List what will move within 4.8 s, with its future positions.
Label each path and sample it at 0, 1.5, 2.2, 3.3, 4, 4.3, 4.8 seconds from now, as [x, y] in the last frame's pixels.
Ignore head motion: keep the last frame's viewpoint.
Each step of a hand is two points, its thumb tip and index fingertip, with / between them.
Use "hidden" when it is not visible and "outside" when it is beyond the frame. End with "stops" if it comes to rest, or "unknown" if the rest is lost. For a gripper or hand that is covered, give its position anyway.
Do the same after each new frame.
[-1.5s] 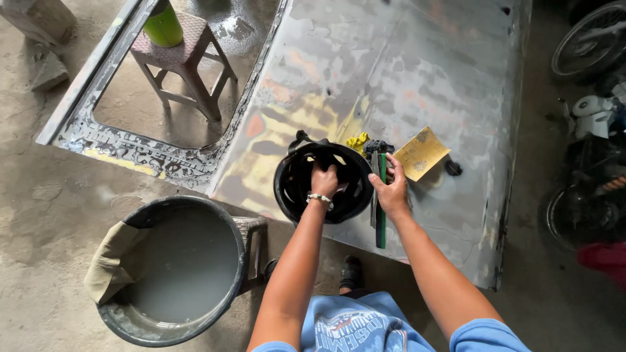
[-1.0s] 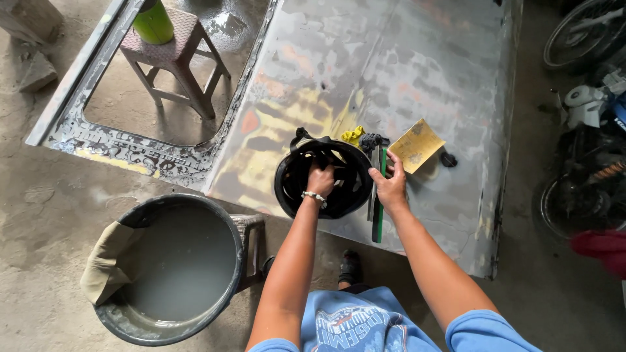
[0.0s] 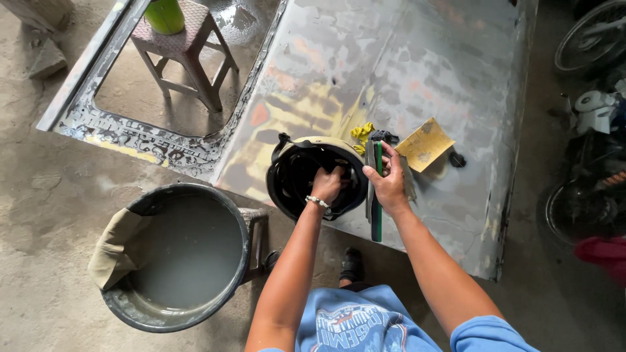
beige helmet with black interior: [317, 179] [319, 176] [326, 173] [331, 163] [313, 162] [310, 156] [321, 150]
long green sanding block with sandpaper: [375, 190] [343, 171] [358, 164] [366, 149] [350, 156] [334, 176] [352, 134]
left hand: [340, 167]/[344, 173] [305, 161]/[307, 153] [320, 154]/[327, 163] [357, 169]/[338, 150] [329, 165]/[327, 153] [345, 162]/[334, 146] [352, 173]/[333, 152]
right hand: [365, 169]/[381, 143] [309, 162]/[308, 131] [331, 140]/[334, 115] [346, 128]/[351, 103] [325, 131]/[330, 106] [308, 157]/[310, 129] [328, 107]/[336, 83]

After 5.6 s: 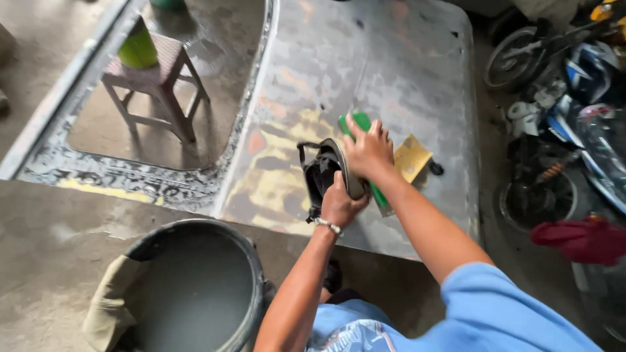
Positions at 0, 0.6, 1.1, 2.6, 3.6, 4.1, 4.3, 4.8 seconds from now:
beige helmet with black interior: [333, 174] [332, 173] [325, 179] [334, 180] [363, 196] [372, 197] [373, 198] [379, 196]
long green sanding block with sandpaper: [370, 162] [360, 164] [362, 197] [368, 166] [368, 156] [392, 177] [400, 181] [410, 192]
left hand: [370, 192]/[347, 178] [362, 194]/[340, 172] [349, 178]/[346, 177] [366, 205]/[345, 183] [363, 198]/[353, 181] [364, 179]/[360, 172] [369, 178]/[363, 172] [376, 182]/[377, 160]
right hand: [345, 139]/[349, 115] [338, 143]/[343, 118] [336, 174]/[339, 148] [343, 146]/[348, 120] [354, 133]/[354, 118] [376, 156]/[372, 130] [380, 165]/[377, 138] [389, 177]/[390, 155]

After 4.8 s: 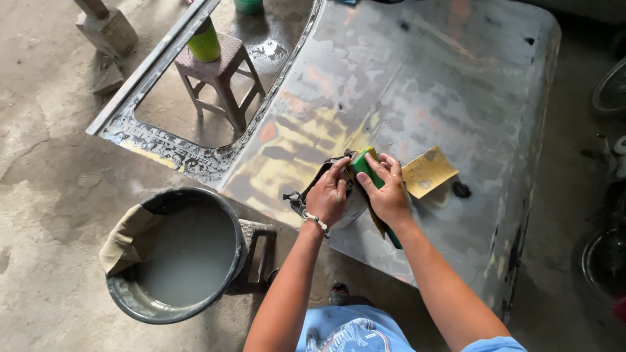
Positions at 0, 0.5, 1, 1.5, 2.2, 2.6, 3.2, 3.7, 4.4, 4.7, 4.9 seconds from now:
beige helmet with black interior: [342, 194] [343, 193] [342, 193] [338, 190] [337, 188] [312, 172] [310, 168] [304, 171] [307, 175] stops
long green sanding block with sandpaper: [379, 198] [384, 201] [388, 190] [390, 175] [374, 192] [351, 196] [352, 166] [347, 192] [349, 192] [346, 194] [349, 181]
left hand: [341, 180]/[346, 159] [346, 183]/[350, 163] [349, 179]/[353, 165] [342, 172]/[347, 164] [332, 160]/[335, 148] [321, 160]/[324, 147] [324, 165]/[331, 148] [320, 162]/[326, 146] [320, 168]/[329, 154] stops
right hand: [358, 178]/[365, 157] [358, 175]/[369, 151] [359, 189]/[368, 154] [365, 166]/[374, 145] [346, 167]/[350, 144] [331, 152]/[341, 133] [336, 135]/[349, 120] [333, 149]/[347, 133] [334, 158]/[346, 139] [330, 159]/[342, 140] [341, 140]/[357, 126]

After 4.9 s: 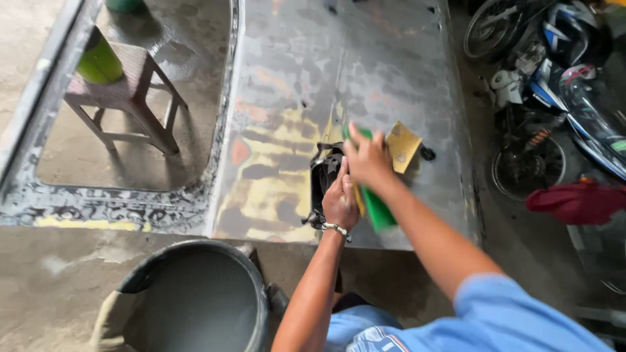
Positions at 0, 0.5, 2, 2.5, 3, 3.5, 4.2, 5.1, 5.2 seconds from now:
beige helmet with black interior: [335, 186] [336, 183] [342, 193] [343, 183] [339, 175] [341, 169] [341, 168] [341, 180] [339, 177]
long green sanding block with sandpaper: [371, 179] [369, 162] [374, 168] [381, 180] [383, 186] [377, 160] [374, 156] [380, 194] [373, 165]
left hand: [348, 177]/[346, 158] [350, 186]/[348, 165] [359, 198]/[345, 181] [363, 187]/[351, 163] [356, 178]/[352, 163] [359, 185]/[352, 165] [358, 191]/[354, 173] [356, 201]/[352, 181] [356, 200]/[353, 182]
right hand: [351, 141]/[358, 122] [351, 136]/[356, 116] [355, 135]/[367, 125] [358, 170]/[370, 134] [364, 167]/[375, 139] [360, 148]/[367, 128] [355, 140]/[361, 117] [357, 174]/[361, 147] [353, 149]/[358, 128]

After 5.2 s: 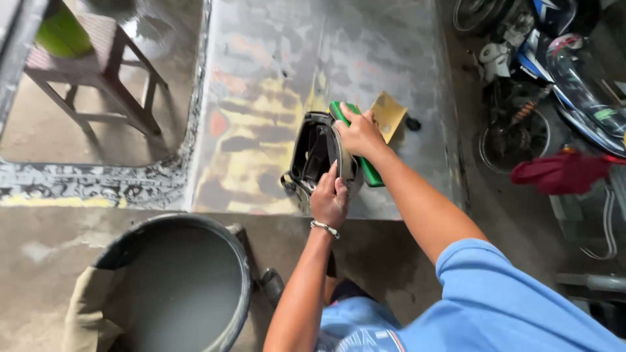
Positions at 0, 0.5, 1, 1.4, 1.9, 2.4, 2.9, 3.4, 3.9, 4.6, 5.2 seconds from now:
long green sanding block with sandpaper: [358, 144] [363, 181] [374, 166] [370, 157] [366, 143] [369, 143] [373, 173] [367, 167] [369, 176] [368, 177] [371, 185]
left hand: [340, 179]/[337, 161] [336, 178]/[333, 160] [346, 170]/[337, 155] [338, 167]/[338, 156] [325, 161]/[332, 157] [310, 141]/[320, 158] [329, 147]/[331, 152] [334, 150]/[334, 146] [337, 152]/[335, 149] [338, 152]/[335, 147] [339, 148]/[338, 143]
right hand: [337, 128]/[342, 106] [341, 159]/[345, 131] [351, 145]/[358, 121] [345, 151]/[354, 125] [345, 138]/[346, 117] [331, 135]/[329, 112] [347, 146]/[354, 121] [342, 141]/[346, 117] [349, 144]/[355, 121] [347, 144]/[351, 122] [345, 151]/[350, 127]

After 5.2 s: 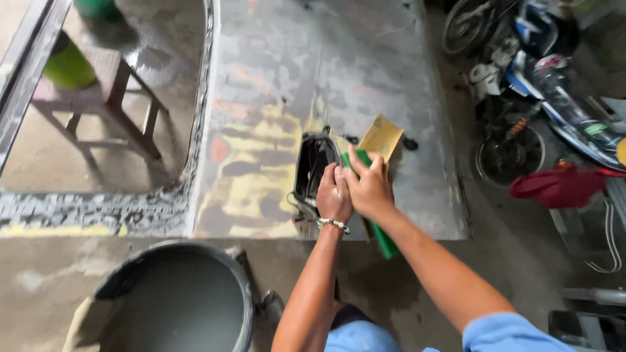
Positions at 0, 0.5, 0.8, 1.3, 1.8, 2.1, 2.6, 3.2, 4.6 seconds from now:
beige helmet with black interior: [326, 175] [326, 174] [331, 174] [325, 176] [330, 172] [328, 173] [321, 177] [324, 184] [342, 183]
long green sanding block with sandpaper: [372, 203] [371, 171] [372, 171] [363, 196] [369, 173] [369, 174] [358, 202] [366, 205] [378, 193]
left hand: [339, 169]/[337, 163] [342, 172]/[338, 167] [339, 163]/[338, 162] [327, 160]/[330, 161] [332, 163]/[333, 162] [336, 172]/[332, 167] [329, 183]/[330, 174] [330, 209]/[331, 200] [350, 171]/[338, 159]
right hand: [345, 171]/[348, 148] [354, 141]/[360, 124] [357, 139]/[364, 124] [341, 169]/[345, 145] [353, 144]/[359, 126] [352, 144]/[357, 128] [332, 180]/[333, 155] [341, 174]/[345, 151] [362, 163]/[366, 144]

